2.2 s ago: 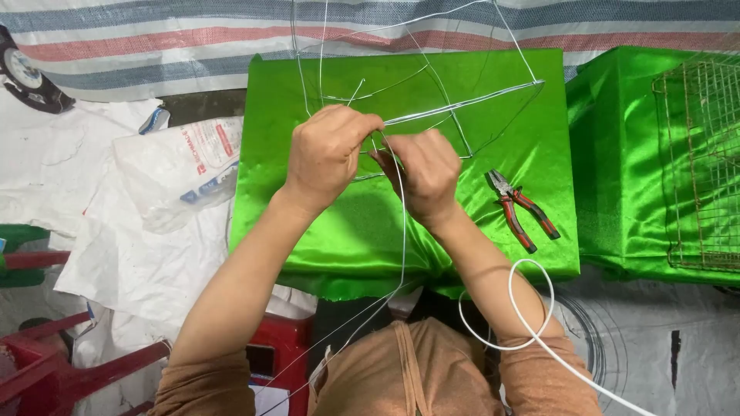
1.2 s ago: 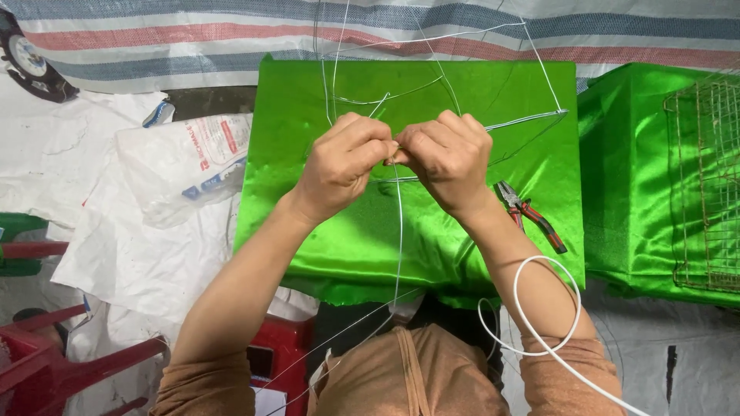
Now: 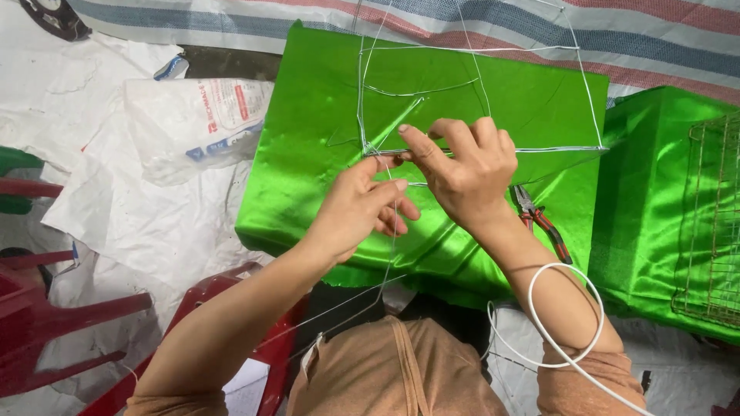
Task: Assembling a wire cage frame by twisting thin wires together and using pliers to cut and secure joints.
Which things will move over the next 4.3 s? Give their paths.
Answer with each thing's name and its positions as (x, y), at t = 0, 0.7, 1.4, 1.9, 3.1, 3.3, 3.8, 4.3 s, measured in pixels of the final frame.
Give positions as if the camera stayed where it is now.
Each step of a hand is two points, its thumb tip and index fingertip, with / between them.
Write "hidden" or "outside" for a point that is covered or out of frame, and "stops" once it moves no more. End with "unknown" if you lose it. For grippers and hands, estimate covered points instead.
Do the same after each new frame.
wire cage frame: (468, 87) (460, 93) (460, 89) (461, 101) (458, 92) stops
long thin wire strand: (393, 237) (427, 187) (423, 178) (430, 182) (425, 172) (428, 167) (426, 165) (418, 152)
left hand: (406, 181)/(402, 162) (423, 195)/(441, 198) (414, 189)/(431, 187) (430, 191)/(440, 193) (424, 167)/(399, 129) (427, 165)/(402, 121) (428, 165)/(396, 122) (419, 151)/(384, 109)
right hand: (408, 144)/(402, 124) (419, 150)/(426, 136) (434, 161)/(431, 151) (425, 162)/(436, 163) (435, 138)/(425, 123) (437, 136)/(428, 130) (433, 152)/(434, 149) (430, 138)/(423, 129)

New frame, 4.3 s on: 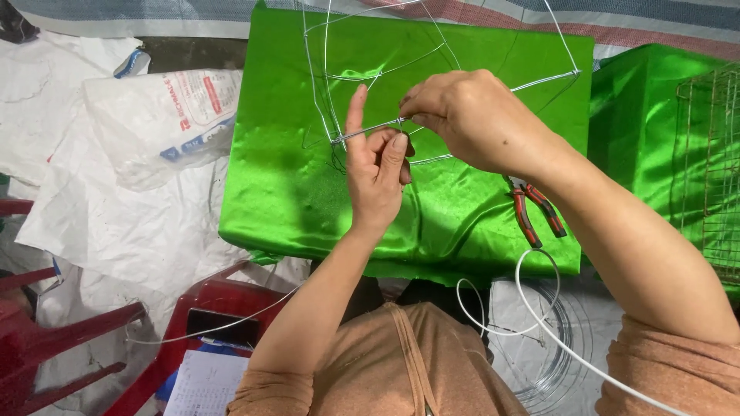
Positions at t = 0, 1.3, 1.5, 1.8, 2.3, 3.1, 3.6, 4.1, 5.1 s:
wire cage frame: (434, 69) (443, 78) (453, 86) (467, 95) (463, 101) (484, 130) (480, 128) (504, 134) (430, 61)
long thin wire strand: (400, 136) (402, 164) (422, 204) (417, 221) (422, 226) (434, 245) (413, 245) (444, 268) (455, 244)
left hand: (400, 135)/(359, 92) (409, 98)/(414, 80) (410, 78)/(421, 76) (412, 45)/(430, 52) (447, 57)/(423, 55) (453, 91)/(442, 112) (451, 66)/(434, 83) (455, 49)/(441, 65) (295, 124)/(305, 126)
right hand: (411, 120)/(403, 111) (413, 144)/(398, 131) (422, 137)/(419, 144) (430, 155)/(424, 157) (434, 160)/(430, 155) (444, 138)/(428, 155) (445, 146)/(427, 155) (450, 181)/(432, 193) (457, 204)/(451, 165)

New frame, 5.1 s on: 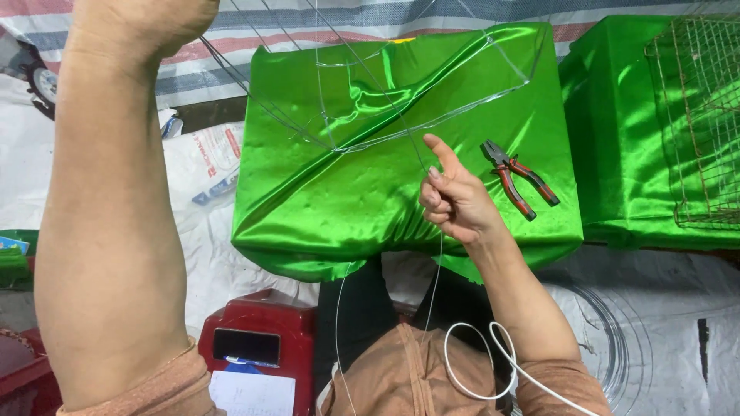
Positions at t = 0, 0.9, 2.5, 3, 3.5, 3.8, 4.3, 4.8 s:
wire cage frame: (382, 52) (383, 77) (345, 28) outside outside outside (408, 92) (396, 141)
long thin wire strand: (437, 214) (426, 232) (463, 91) hidden hidden hidden (551, 291) (572, 288)
green satin cloth: (405, 150) (405, 150) (405, 150) (405, 150) (387, 157) (390, 167) (397, 152) (397, 152)
left hand: (276, 120)/(286, 124) (283, 79)/(306, 72) (204, 3)/(212, 26) (300, 50)/(293, 19) (335, 105)/(330, 83) (328, 95)/(319, 73) (247, 117)/(245, 82) (295, 205)/(266, 192)
right hand: (429, 172)/(422, 142) (416, 178)/(405, 178) (465, 69)/(460, 80) unknown

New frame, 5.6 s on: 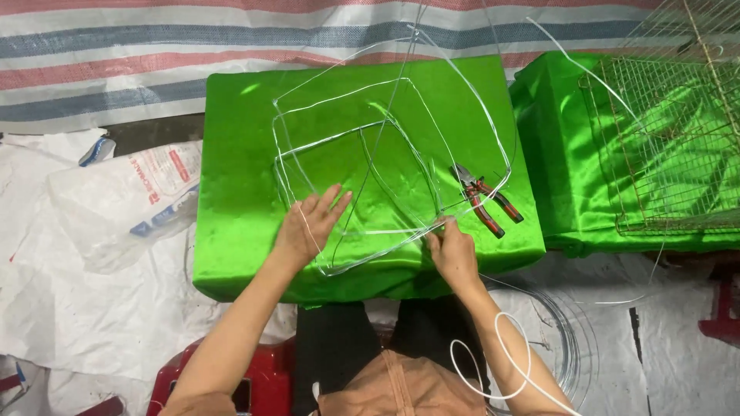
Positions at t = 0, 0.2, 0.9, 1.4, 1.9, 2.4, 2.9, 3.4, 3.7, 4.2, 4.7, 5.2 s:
wire cage frame: (387, 156) (389, 157) (369, 167) (370, 168) (373, 164) (374, 161) (377, 157) (379, 158) (378, 155) (379, 156) (375, 156) (372, 154)
red and black pliers: (479, 194) (479, 194) (479, 194) (479, 194) (479, 194) (479, 194) (479, 194) (479, 194) (479, 194) (479, 194) (482, 194) (508, 203)
long thin wire strand: (532, 292) (525, 296) (419, 210) (407, 220) (403, 219) (403, 221) (405, 218) (407, 220) (407, 220) (415, 229) (434, 248) (432, 253)
left hand: (321, 219)/(342, 197) (351, 208)/(367, 188) (383, 162)/(380, 155) (382, 162)/(380, 152) (352, 200)/(362, 171) (398, 261)/(401, 250) (403, 237)/(407, 242) (410, 241)/(413, 244) (412, 237)/(416, 230) (421, 238)/(425, 236) (421, 235)/(423, 236) (410, 237)/(421, 235)
right hand: (430, 239)/(435, 231) (433, 235)/(432, 234) (435, 238)/(426, 233) (418, 240)/(412, 244) (417, 236)/(412, 243) (414, 234)/(409, 241) (416, 240)/(407, 238) (422, 243)/(414, 240) (422, 243)/(414, 241) (433, 246)/(430, 232) (478, 210)/(487, 208) (507, 218)/(505, 232)

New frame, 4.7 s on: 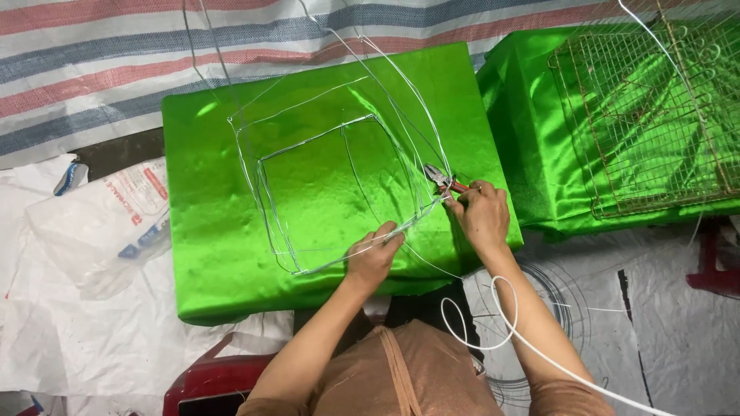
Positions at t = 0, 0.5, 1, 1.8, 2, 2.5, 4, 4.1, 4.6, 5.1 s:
wire cage frame: (341, 164) (339, 160) (343, 153) (314, 155) (312, 156) (308, 160) (283, 156) (283, 158) (291, 161) (300, 157)
red and black pliers: (456, 188) (476, 205) (429, 291) (401, 259) (397, 253) (385, 255) (413, 243) (423, 216) (418, 195) (418, 195)
long thin wire strand: (410, 251) (411, 254) (415, 242) (396, 226) (391, 222) (363, 211) (331, 204) (332, 208) (337, 207) (355, 202)
left hand: (396, 239)/(399, 240) (387, 240)/(398, 237) (385, 236)/(404, 228) (378, 224)/(384, 223) (376, 222)/(381, 221) (372, 225)/(378, 226) (346, 230)/(356, 232) (345, 233)/(357, 233) (352, 238)/(363, 234) (360, 230)/(362, 226)
right hand: (452, 204)/(462, 201) (476, 220)/(476, 233) (421, 317)/(415, 296) (387, 274)/(394, 272) (382, 271)/(390, 267) (373, 265)/(381, 260) (423, 267)/(409, 258) (423, 243)/(422, 224) (375, 219)/(375, 212) (380, 214)/(383, 216)

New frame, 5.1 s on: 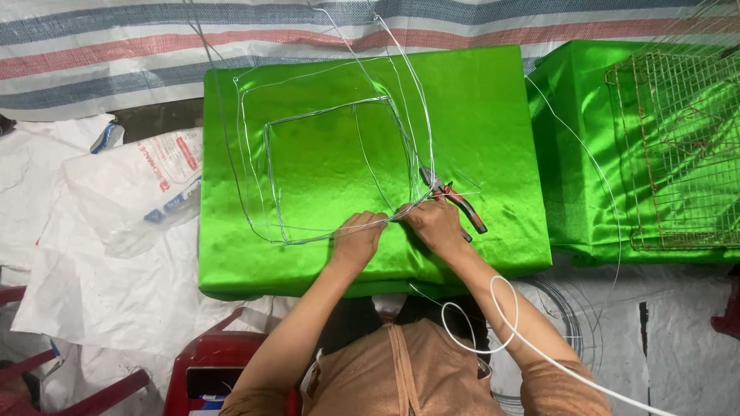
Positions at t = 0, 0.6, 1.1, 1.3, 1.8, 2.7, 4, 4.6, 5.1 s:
wire cage frame: (333, 144) (337, 144) (337, 141) (339, 143) (346, 143) (359, 143) (341, 142) (319, 137) (303, 136)
long thin wire strand: (382, 196) (386, 194) (385, 190) (385, 191) (378, 189) (382, 194) (374, 189) (379, 187) (372, 180)
left hand: (383, 225)/(385, 222) (386, 219)/(391, 218) (392, 216)/(395, 216) (393, 215)/(394, 215) (392, 216)/(398, 216) (396, 221)/(398, 222) (401, 217)/(396, 222) (395, 208)/(390, 211) (389, 208)/(386, 208)
right hand: (405, 212)/(407, 214) (409, 223)/(415, 224) (413, 223)/(416, 224) (412, 226)/(416, 230) (402, 232)/(410, 235) (408, 230)/(407, 228) (393, 203)/(403, 212) (398, 205)/(405, 186) (383, 215)/(382, 185)

